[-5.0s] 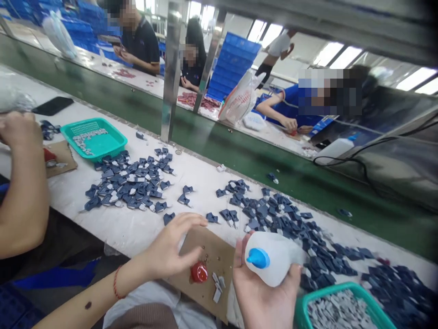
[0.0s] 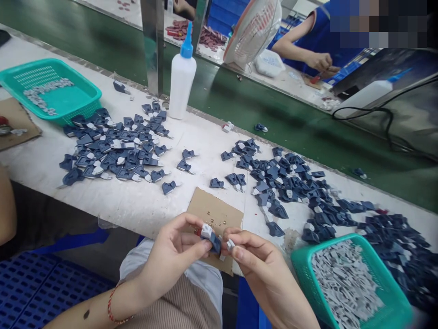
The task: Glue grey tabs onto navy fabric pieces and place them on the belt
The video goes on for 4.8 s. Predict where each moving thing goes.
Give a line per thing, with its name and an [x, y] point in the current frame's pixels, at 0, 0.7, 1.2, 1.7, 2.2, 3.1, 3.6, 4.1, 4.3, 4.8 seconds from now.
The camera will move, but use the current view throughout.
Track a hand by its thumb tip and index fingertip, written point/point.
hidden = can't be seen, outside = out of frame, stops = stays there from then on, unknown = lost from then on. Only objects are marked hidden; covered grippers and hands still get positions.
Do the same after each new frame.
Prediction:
navy fabric piece: [212, 239] [225, 246] [240, 220] [223, 99] hidden hidden hidden hidden hidden hidden
navy fabric piece: [261, 128] [261, 128] [261, 128] [261, 128] [259, 109] [248, 196] [212, 215] [199, 220] [196, 226] [191, 230]
small grey tab: [230, 244] [234, 255] [239, 228] hidden hidden hidden hidden hidden hidden hidden
small grey tab: hidden hidden hidden hidden hidden [250, 240] [249, 239] [247, 239] [220, 242] [208, 237]
left hand: [214, 240]/[205, 230] [231, 251]/[227, 241] [257, 233]/[244, 217] [229, 104]/[225, 99] [241, 114]/[237, 115] [239, 193]/[234, 189] [207, 207]/[204, 204] [195, 214]/[195, 211] [195, 221]/[192, 216] [194, 232]/[189, 223]
right hand: [232, 245]/[231, 239] [232, 258]/[239, 256] unknown

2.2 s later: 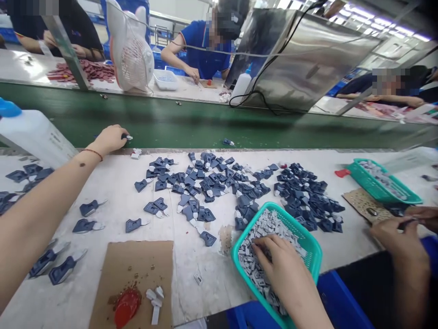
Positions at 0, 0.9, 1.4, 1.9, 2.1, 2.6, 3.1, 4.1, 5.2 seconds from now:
navy fabric piece: [126, 137] [44, 288] [39, 320] outside outside outside outside [82, 207] outside
navy fabric piece: [228, 143] [228, 143] [228, 143] [228, 143] [228, 143] [228, 143] [228, 143] [228, 143] [125, 134]
small grey tab: hidden [175, 268] [174, 268] [164, 275] [122, 309] [112, 308] outside hidden hidden
left hand: [134, 138]/[132, 140] [96, 253]/[106, 242] [76, 286]/[89, 273] [68, 301]/[84, 286] [69, 311]/[80, 297] [72, 328]/[79, 309] outside/[86, 320] [110, 201]/[112, 190] [127, 140]/[128, 135]
right hand: [252, 244]/[252, 246] [178, 266]/[175, 273] [176, 272]/[175, 270] [167, 283]/[162, 276] [131, 309]/[121, 310] [117, 310]/[109, 318] outside/[95, 319] [199, 269]/[197, 259] [231, 252]/[233, 249]

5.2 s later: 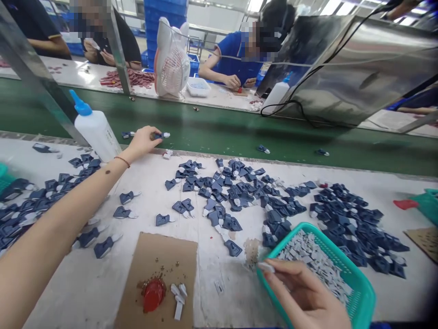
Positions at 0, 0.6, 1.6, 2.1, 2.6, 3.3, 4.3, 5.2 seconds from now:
navy fabric piece: [159, 136] [131, 235] [116, 287] [123, 290] [139, 293] [152, 295] [145, 143] [130, 136]
navy fabric piece: [264, 150] [264, 150] [264, 150] [264, 150] [264, 150] [264, 150] [264, 150] [179, 136]
small grey tab: [266, 267] [195, 265] [191, 268] [144, 298] [145, 296] [147, 308] hidden hidden
left hand: [163, 142]/[164, 138] [138, 238]/[143, 226] [114, 284]/[120, 276] [118, 295]/[120, 286] [133, 303]/[136, 292] [144, 303]/[153, 287] [153, 149]/[150, 143] [175, 140]/[175, 138]
right hand: [264, 270]/[265, 267] [206, 270]/[195, 270] [193, 275]/[190, 272] [153, 302]/[142, 302] [147, 296]/[144, 296] [155, 313]/[145, 321] [305, 274]/[299, 264] [300, 257]/[295, 258]

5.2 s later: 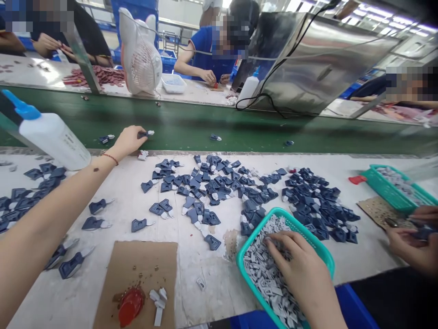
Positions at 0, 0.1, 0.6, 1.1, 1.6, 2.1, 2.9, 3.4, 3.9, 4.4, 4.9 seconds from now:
navy fabric piece: [144, 134] [143, 133] [88, 258] [56, 323] outside outside outside [118, 138] [107, 137] [96, 136] [96, 136]
navy fabric piece: [216, 138] [216, 138] [216, 138] [216, 138] [216, 138] [216, 138] [216, 138] [216, 138] [138, 133] [128, 127] [44, 252]
small grey tab: hidden hidden [179, 269] [179, 267] [119, 306] [108, 313] [108, 327] hidden hidden hidden hidden
left hand: [148, 139]/[148, 137] [148, 138]/[148, 136] [123, 244]/[130, 231] [80, 299]/[100, 287] [76, 322]/[89, 300] outside/[85, 322] outside/[129, 289] [128, 143]/[125, 138] [142, 138]/[142, 132] [143, 134]/[137, 134] [85, 234]/[79, 228]
right hand: [269, 239]/[267, 240] [269, 242]/[269, 242] [182, 268]/[180, 270] [182, 269]/[181, 268] [124, 309]/[118, 314] [106, 319]/[108, 321] outside/[120, 328] [272, 244]/[267, 240] [263, 239]/[261, 241] [270, 246]/[259, 250] [261, 238]/[257, 238]

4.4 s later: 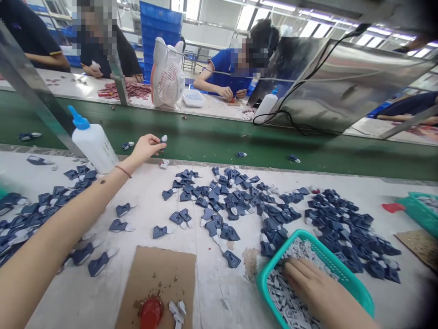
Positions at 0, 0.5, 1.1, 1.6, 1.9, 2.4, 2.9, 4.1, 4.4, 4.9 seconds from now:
navy fabric piece: [161, 141] [70, 278] outside outside outside outside [142, 153] [14, 141] stops
navy fabric piece: [242, 154] [242, 154] [242, 154] [242, 154] [242, 154] [242, 154] [242, 154] [174, 148] [174, 167] [120, 295]
small grey tab: hidden [282, 261] [146, 320] [140, 318] outside outside hidden hidden hidden hidden
small grey tab: hidden hidden hidden hidden hidden hidden hidden hidden [273, 283] [198, 273]
left hand: [167, 145]/[161, 145] [125, 238]/[117, 231] outside/[103, 321] outside/[110, 325] outside outside/[146, 313] [150, 157]/[148, 154] [177, 151]/[174, 149] [175, 161]/[177, 163] [122, 283]/[130, 273]
right hand: [295, 273]/[282, 276] [284, 263]/[280, 263] [151, 323]/[140, 326] [144, 321]/[136, 323] outside outside [301, 279]/[294, 275] [288, 256]/[287, 257] [279, 285]/[270, 279] [210, 282]/[193, 275]

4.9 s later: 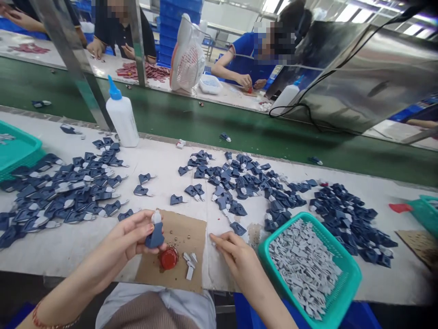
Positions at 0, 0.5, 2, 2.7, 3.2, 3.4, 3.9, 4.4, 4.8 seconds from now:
navy fabric piece: [155, 232] [140, 246] [152, 254] [170, 252] [168, 143] [175, 125] [163, 124] [151, 123] [141, 123]
navy fabric piece: [225, 137] [225, 137] [225, 137] [225, 137] [225, 137] [225, 137] [225, 137] [188, 129] [183, 189]
small grey tab: [211, 236] [212, 237] [166, 254] [171, 260] hidden hidden hidden hidden hidden
left hand: [158, 223]/[160, 221] [140, 236]/[141, 229] [150, 255]/[143, 248] [166, 263]/[167, 247] [178, 145]/[173, 141] [184, 123]/[182, 121] [170, 132]/[168, 128] [197, 132]/[192, 130] [194, 187]/[193, 186]
right hand: [221, 243]/[206, 237] [216, 244]/[210, 238] [166, 255]/[164, 258] [166, 266]/[178, 261] unknown

